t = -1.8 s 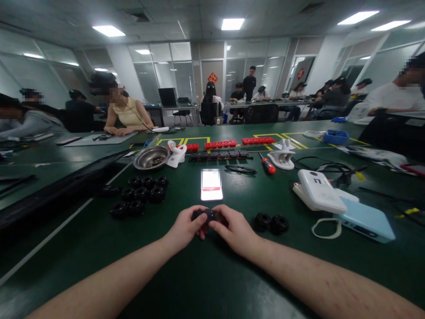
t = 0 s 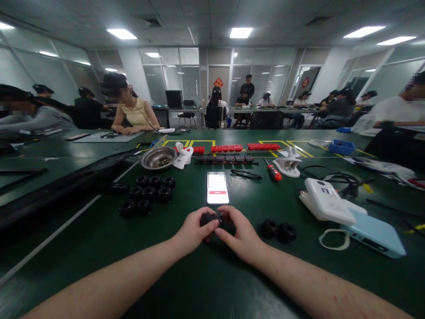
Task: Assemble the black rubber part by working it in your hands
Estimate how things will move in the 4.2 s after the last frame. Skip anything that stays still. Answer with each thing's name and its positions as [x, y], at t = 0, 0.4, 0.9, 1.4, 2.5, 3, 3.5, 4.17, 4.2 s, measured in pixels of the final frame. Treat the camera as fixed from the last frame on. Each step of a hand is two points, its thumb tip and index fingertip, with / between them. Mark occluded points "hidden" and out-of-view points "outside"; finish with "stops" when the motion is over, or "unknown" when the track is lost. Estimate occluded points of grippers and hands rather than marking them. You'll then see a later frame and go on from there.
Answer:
right hand: [218, 228]/[218, 212] [221, 228]/[219, 216] [219, 223]/[217, 217] [220, 230]/[219, 219] [221, 224]/[220, 217] [217, 226]/[216, 219] [218, 229]/[219, 224] [220, 218]/[220, 225] [220, 219]/[220, 225]

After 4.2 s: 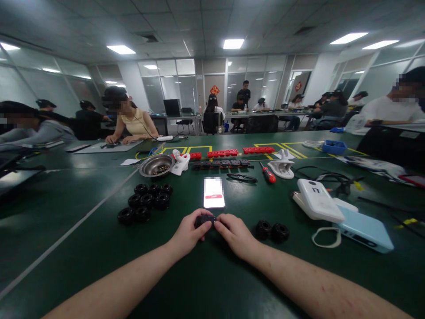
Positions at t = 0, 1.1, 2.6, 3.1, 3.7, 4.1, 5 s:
right hand: [215, 222]/[215, 228] [214, 226]/[218, 233] [215, 223]/[218, 229] [214, 224]/[215, 227] [214, 225]/[215, 227] [214, 225]/[213, 219] [212, 227]/[212, 222]

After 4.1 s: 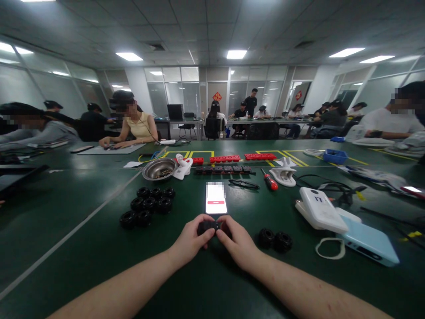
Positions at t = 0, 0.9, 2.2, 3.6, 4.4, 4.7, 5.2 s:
right hand: [217, 232]/[216, 225] [215, 233]/[214, 228] [217, 230]/[219, 235] [219, 229]/[218, 228] [218, 234]/[217, 228] [219, 227]/[220, 233] [218, 229]/[220, 234]

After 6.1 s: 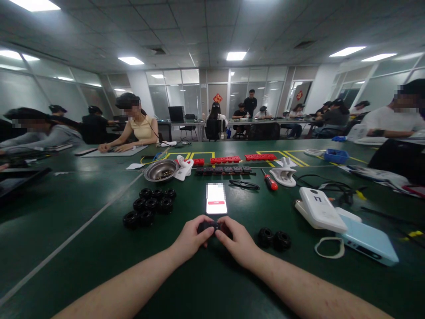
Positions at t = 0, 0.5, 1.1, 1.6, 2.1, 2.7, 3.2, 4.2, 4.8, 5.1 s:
right hand: [216, 233]/[217, 230] [216, 234]/[217, 229] [216, 231]/[217, 231] [217, 231]/[219, 234] [216, 230]/[217, 232] [216, 229]/[221, 240] [217, 228]/[220, 237] [216, 230]/[218, 238] [215, 234]/[221, 239] [216, 232]/[219, 234]

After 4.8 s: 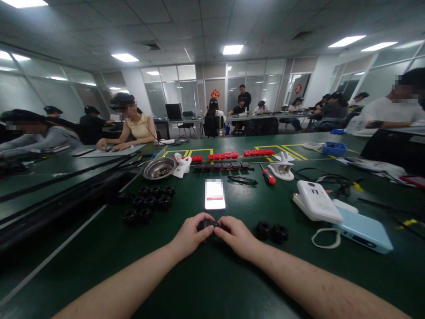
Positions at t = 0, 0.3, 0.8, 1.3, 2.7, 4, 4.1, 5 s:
right hand: [213, 229]/[219, 233] [214, 227]/[216, 229] [215, 226]/[216, 225] [215, 226]/[219, 229] [214, 226]/[217, 230] [214, 226]/[216, 226] [213, 224]/[218, 230] [214, 226]/[216, 226]

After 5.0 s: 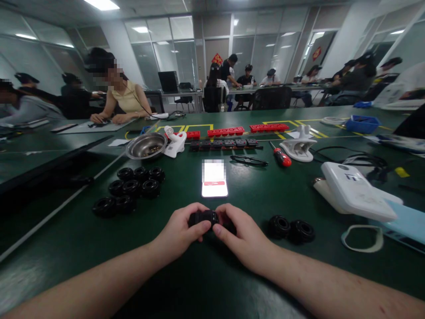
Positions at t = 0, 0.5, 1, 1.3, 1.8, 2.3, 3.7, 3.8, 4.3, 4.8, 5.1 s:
right hand: [213, 224]/[215, 222] [212, 228]/[214, 223] [212, 230]/[214, 227] [212, 224]/[221, 234] [212, 224]/[220, 234] [211, 225]/[221, 234] [213, 225]/[217, 224] [214, 223]/[218, 228] [214, 224]/[217, 228] [214, 225]/[216, 227] [213, 229]/[212, 218]

